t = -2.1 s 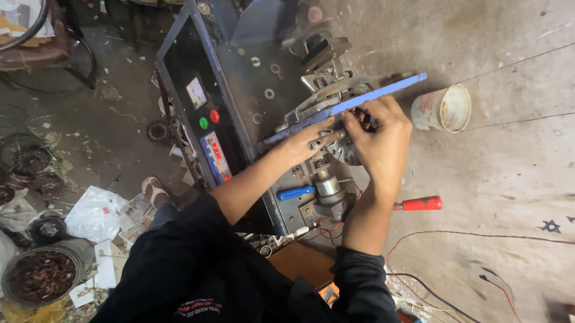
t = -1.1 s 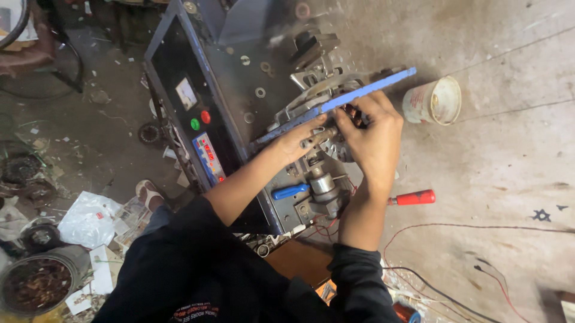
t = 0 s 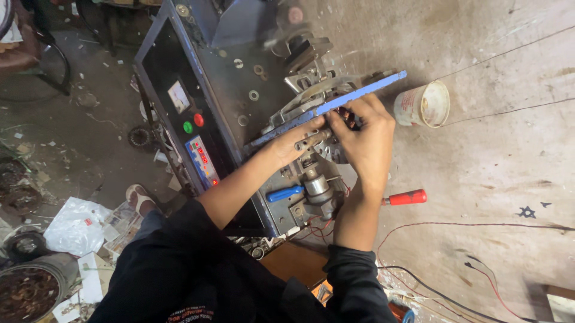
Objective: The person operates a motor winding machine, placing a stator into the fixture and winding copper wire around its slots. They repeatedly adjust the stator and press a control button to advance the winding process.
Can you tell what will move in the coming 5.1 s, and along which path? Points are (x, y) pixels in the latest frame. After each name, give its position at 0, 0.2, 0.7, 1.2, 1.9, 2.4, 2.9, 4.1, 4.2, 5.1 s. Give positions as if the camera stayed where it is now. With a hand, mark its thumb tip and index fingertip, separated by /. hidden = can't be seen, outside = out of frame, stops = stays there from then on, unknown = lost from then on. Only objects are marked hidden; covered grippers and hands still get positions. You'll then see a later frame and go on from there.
slotted metal stator with copper windings and shaft: (340, 131) (339, 131) (342, 133) (339, 132) (340, 130) (335, 132) (334, 133) (335, 130) (336, 129) (338, 145)
rotating metal winding arm with counterweight: (295, 19) (295, 19) (295, 19) (295, 19) (295, 19) (295, 19) (286, 15) (283, 27) stops
left hand: (318, 122)/(324, 112) (321, 120)/(328, 113) (208, 88)/(212, 83) (245, 10)/outside outside outside (278, 39)/(296, 38) (322, 143)/(313, 115) (325, 146)/(311, 115) (323, 153)/(319, 128)
right hand: (332, 114)/(340, 101) (332, 114)/(339, 101) (334, 113)/(341, 97) (332, 113)/(337, 97) (331, 114)/(332, 95) (330, 117)/(333, 100) (330, 115)/(337, 100) (332, 114)/(340, 96) (332, 113)/(340, 97) (330, 143)/(361, 122)

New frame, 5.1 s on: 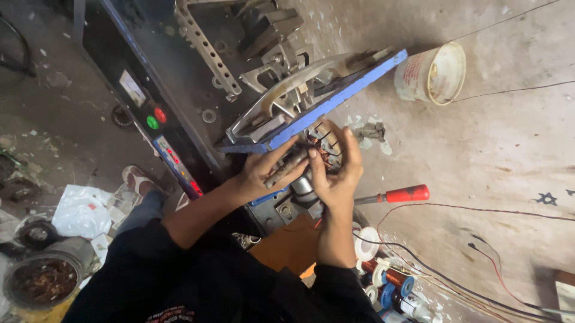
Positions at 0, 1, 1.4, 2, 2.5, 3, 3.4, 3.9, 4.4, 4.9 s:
slotted metal stator with copper windings and shaft: (320, 151) (314, 153) (315, 140) (316, 131) (328, 124) (319, 144) (315, 147) (318, 149) stops
left hand: (305, 159)/(295, 134) (284, 131)/(301, 124) (291, 116)/(306, 103) (297, 105)/(313, 93) (303, 97)/(314, 85) (206, 159)/(200, 151) (154, 139)/(136, 129) (249, 177)/(269, 161) (303, 122)/(311, 99) (306, 129)/(316, 110)
right hand: (312, 147)/(347, 123) (315, 141)/(322, 130) (308, 133)/(315, 120) (305, 129)/(312, 114) (312, 123)/(317, 108) (313, 121)/(325, 113) (311, 124)/(321, 114) (313, 124)/(325, 113) (307, 131)/(321, 125) (304, 136)/(316, 130)

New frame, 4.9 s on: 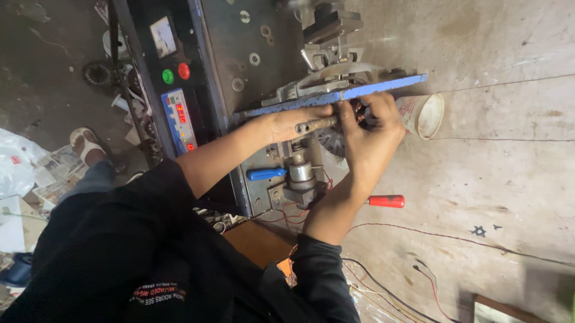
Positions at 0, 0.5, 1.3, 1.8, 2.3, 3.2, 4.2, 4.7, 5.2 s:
left hand: (328, 110)/(337, 98) (328, 108)/(336, 96) (323, 107)/(330, 98) (324, 106)/(329, 98) (325, 107)/(331, 98) (316, 108)/(326, 95) (305, 116)/(314, 100) (303, 110)/(309, 100) (303, 111)/(307, 104)
right hand: (344, 103)/(360, 97) (348, 104)/(362, 97) (347, 104)/(362, 96) (348, 103)/(363, 95) (349, 104)/(363, 93) (349, 103)/(363, 92) (357, 99)/(370, 89) (361, 94)/(373, 77) (363, 91)/(375, 71)

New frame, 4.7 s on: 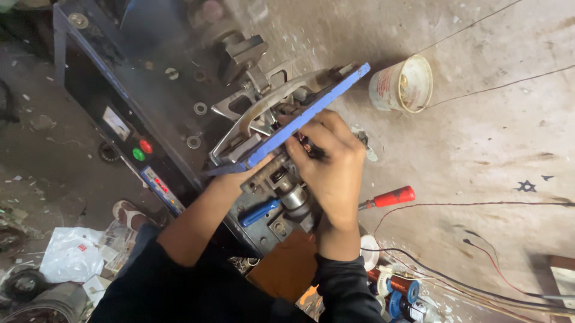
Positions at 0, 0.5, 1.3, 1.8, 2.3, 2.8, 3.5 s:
left hand: (267, 141)/(272, 127) (268, 141)/(273, 131) (271, 133)/(276, 127) (264, 150)/(278, 126) (271, 139)/(283, 124) (272, 152)/(277, 128) (279, 138)/(285, 121)
right hand: (288, 138)/(291, 119) (292, 130)/(292, 109) (285, 135)/(287, 115) (289, 149)/(292, 133) (284, 156)/(287, 140) (285, 154)/(293, 138) (273, 156)/(283, 143)

